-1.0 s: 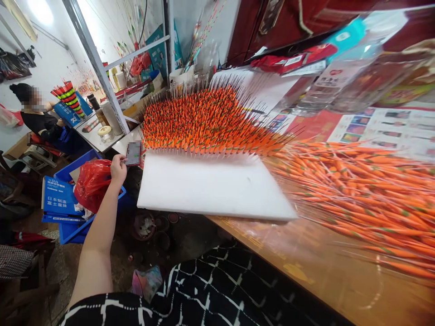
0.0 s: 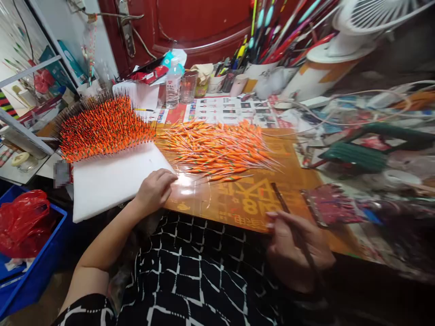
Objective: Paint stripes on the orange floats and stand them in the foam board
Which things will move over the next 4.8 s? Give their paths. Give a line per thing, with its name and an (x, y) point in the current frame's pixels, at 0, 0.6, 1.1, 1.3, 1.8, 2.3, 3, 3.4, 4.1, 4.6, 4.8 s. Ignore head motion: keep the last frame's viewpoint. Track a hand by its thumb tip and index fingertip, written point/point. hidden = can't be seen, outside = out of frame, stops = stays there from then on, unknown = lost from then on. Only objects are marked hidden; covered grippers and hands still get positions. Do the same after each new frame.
thin dark paintbrush: (300, 240) (300, 234) (304, 237) (302, 234) (306, 235) (307, 233) outside hidden hidden hidden hidden
orange fishing float: hidden hidden hidden hidden hidden hidden (238, 173) (342, 189) (342, 180) (346, 185) (338, 184)
left hand: (167, 183)/(178, 181) (187, 169)/(188, 171) (187, 154)/(187, 159) (210, 137)/(205, 146) (241, 172)/(242, 169) (226, 167)/(222, 167) (232, 173)/(235, 173) (340, 198)/(327, 194) (345, 190)/(324, 182) (351, 195)/(324, 186) (345, 193)/(316, 187)
right hand: (278, 217)/(276, 214) (280, 218)/(277, 214) (283, 219)/(277, 211) (281, 218)/(277, 211) (285, 218)/(279, 210) (287, 216)/(283, 208) outside outside outside outside unknown

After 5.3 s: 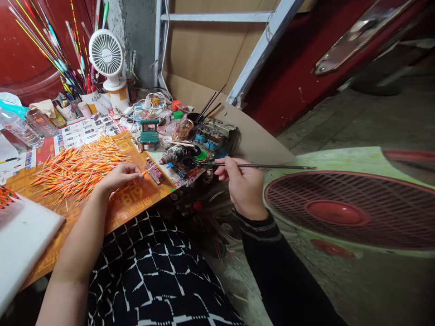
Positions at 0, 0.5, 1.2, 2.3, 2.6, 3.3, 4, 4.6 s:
thin dark paintbrush: (257, 166) (250, 184) (182, 202) (173, 205) (173, 205) (175, 204) (159, 218) (158, 218)
right hand: (226, 158)/(216, 161) (220, 173)/(210, 171) (173, 198)/(167, 193) (164, 196)/(158, 189) (164, 196)/(157, 189) (166, 195)/(160, 189) (152, 211)/(147, 201) (151, 210)/(146, 199)

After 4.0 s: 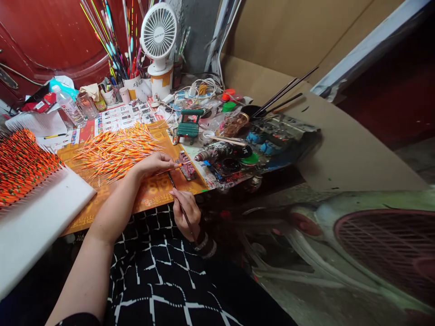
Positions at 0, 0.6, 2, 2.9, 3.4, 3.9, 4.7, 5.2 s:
thin dark paintbrush: (183, 210) (182, 210) (173, 213) (201, 190) (170, 211) (174, 203) (169, 205) (170, 205)
orange fishing float: (175, 166) (176, 166) (176, 167) (161, 174) (139, 193) (20, 215) (17, 218) (11, 221)
left hand: (181, 167)/(170, 172) (181, 168)/(170, 172) (182, 169)/(171, 173) (170, 170)/(162, 176) (148, 197)/(146, 195) (34, 213)/(35, 214) (27, 219)/(30, 218) (19, 222)/(22, 221)
right hand: (176, 202)/(174, 191) (175, 200)/(173, 189) (167, 205)/(161, 194) (191, 176)/(186, 170) (147, 197)/(146, 195) (158, 201)/(159, 195) (154, 205)/(157, 199) (157, 204)/(158, 199)

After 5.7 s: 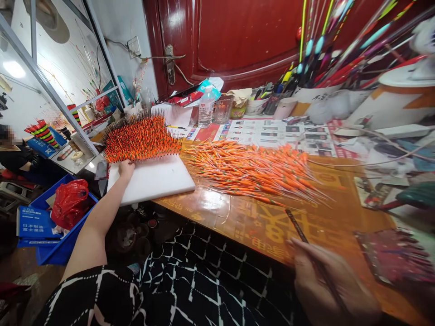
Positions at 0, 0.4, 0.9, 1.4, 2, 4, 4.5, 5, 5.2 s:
thin dark paintbrush: (319, 267) outside hidden hidden hidden hidden hidden hidden hidden
left hand: (134, 165)/(134, 166) (139, 162)/(138, 164) (298, 177)/(290, 181) (310, 169)/(306, 172) (322, 178)/(316, 182) unknown
right hand: (291, 246)/(293, 242) (392, 286)/(380, 269) outside unknown

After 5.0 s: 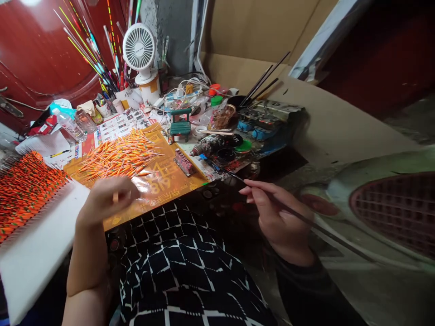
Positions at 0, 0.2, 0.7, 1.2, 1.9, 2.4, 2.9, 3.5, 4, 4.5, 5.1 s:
thin dark paintbrush: (289, 209) (296, 215) (295, 213) (303, 216) (301, 217) (315, 221) (304, 218) (319, 221) (320, 222) (308, 219) (310, 218)
left hand: (131, 188)/(130, 197) (124, 166)/(126, 167) (125, 163)/(127, 164) (128, 157)/(130, 159) (127, 167)/(123, 166) (136, 157)/(137, 158) (126, 169)/(121, 167) (149, 161)/(149, 162) (139, 152)/(139, 154) (125, 178)/(120, 175) (136, 148)/(140, 147)
right hand: (252, 189)/(244, 182) (252, 191)/(245, 183) (253, 190)/(246, 183) (258, 191)/(251, 183) (257, 192)/(250, 185) (268, 193)/(259, 186) (260, 193)/(253, 185) (273, 194)/(262, 186) (270, 193)/(260, 186) (262, 193)/(254, 187) (267, 194)/(260, 187)

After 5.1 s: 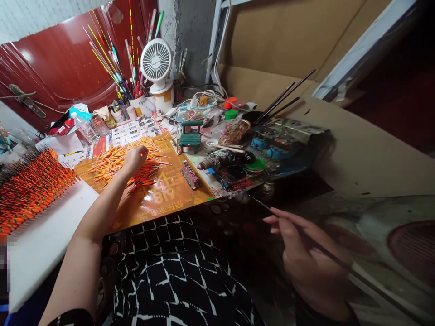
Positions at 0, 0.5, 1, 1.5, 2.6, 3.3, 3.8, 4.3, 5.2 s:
thin dark paintbrush: (326, 253) (337, 253) (334, 253) (340, 257) hidden hidden (370, 231) (292, 181) (342, 183)
orange fishing float: hidden hidden hidden hidden hidden hidden (155, 176) (167, 177) (181, 176)
right hand: (278, 218)/(271, 210) (289, 220)/(281, 211) (285, 219)/(276, 209) (288, 220)/(277, 211) unknown

